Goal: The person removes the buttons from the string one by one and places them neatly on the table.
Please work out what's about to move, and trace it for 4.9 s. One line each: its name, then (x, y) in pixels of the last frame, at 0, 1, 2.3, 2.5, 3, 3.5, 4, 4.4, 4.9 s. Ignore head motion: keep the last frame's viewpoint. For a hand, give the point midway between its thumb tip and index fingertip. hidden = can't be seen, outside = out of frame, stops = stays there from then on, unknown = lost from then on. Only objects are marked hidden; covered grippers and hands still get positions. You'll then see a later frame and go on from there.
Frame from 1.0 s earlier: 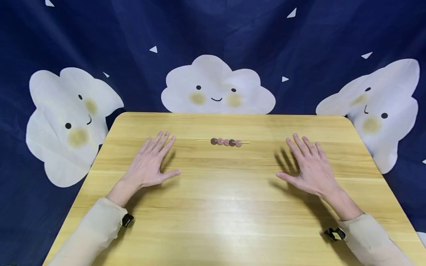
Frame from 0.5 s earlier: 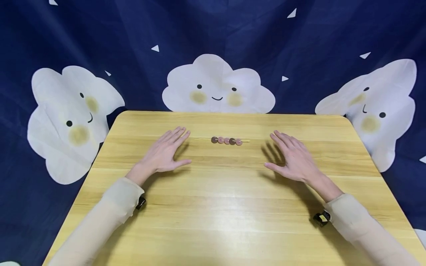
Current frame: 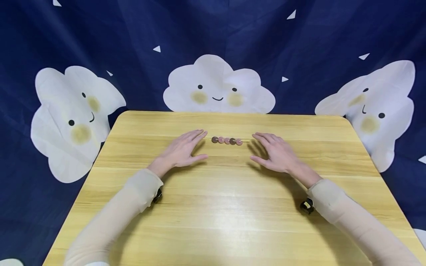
yellow string with buttons: (221, 140) (221, 140) (225, 145) (227, 148) (233, 155) (234, 160) stops
pink button: (239, 142) (239, 142) (242, 147) (244, 150) (251, 156) (255, 163) (254, 166) stops
dark brown button: (232, 141) (232, 141) (236, 146) (238, 149) (244, 155) (246, 162) stops
pink button: (227, 141) (227, 141) (231, 145) (233, 148) (239, 155) (240, 161) stops
left hand: (206, 144) (220, 141) (222, 146) (223, 149) (229, 157) (230, 162) (231, 164) (239, 163) (244, 165)
right hand: (251, 146) (238, 143) (240, 149) (243, 152) (249, 158) (253, 166) stops

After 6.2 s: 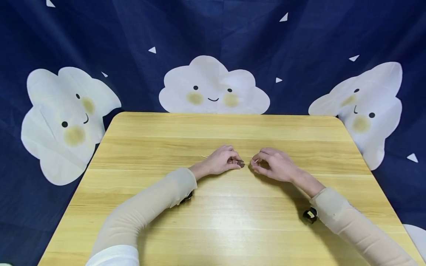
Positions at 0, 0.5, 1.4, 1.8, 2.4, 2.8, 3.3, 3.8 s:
pink button: (253, 163) (244, 167) (246, 169) (246, 169) (247, 169) (251, 170) (253, 169) (258, 166)

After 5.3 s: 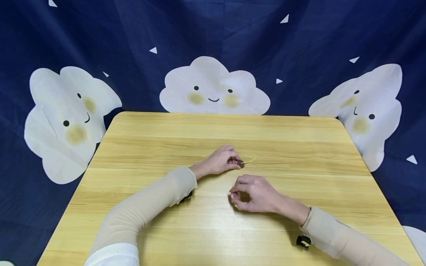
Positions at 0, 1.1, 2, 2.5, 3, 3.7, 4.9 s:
pink button: (231, 194) (225, 200) stops
right hand: (232, 199) (221, 204) (234, 186) (239, 173) (239, 167) (238, 166) (243, 164)

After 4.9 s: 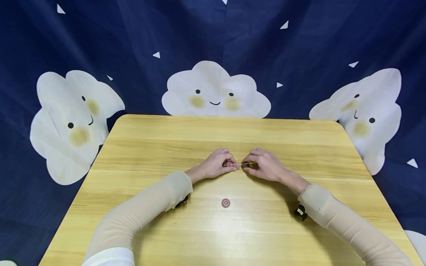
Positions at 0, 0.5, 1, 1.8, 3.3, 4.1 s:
dark brown button: (244, 166) (250, 162) (256, 161) (266, 161) (237, 200) (234, 203)
right hand: (243, 167) (248, 164) (254, 162) (264, 164) (235, 203) (231, 206)

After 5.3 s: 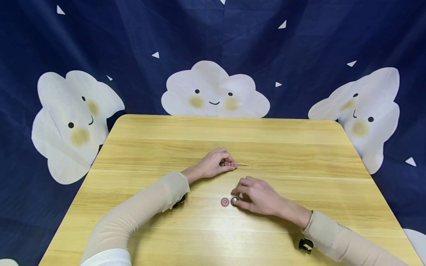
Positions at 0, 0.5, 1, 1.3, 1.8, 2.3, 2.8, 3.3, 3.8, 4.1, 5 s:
right hand: (232, 200) (239, 176) (239, 166) (238, 167) (238, 168) (239, 168) (236, 167) (232, 168) (233, 169) (233, 168) (242, 165)

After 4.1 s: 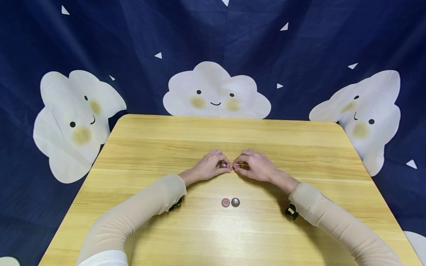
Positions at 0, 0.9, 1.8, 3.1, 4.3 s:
pink button: (236, 166) (244, 164) (254, 165) (263, 175) (246, 202)
right hand: (234, 169) (243, 165) (253, 167) (263, 178) (245, 205)

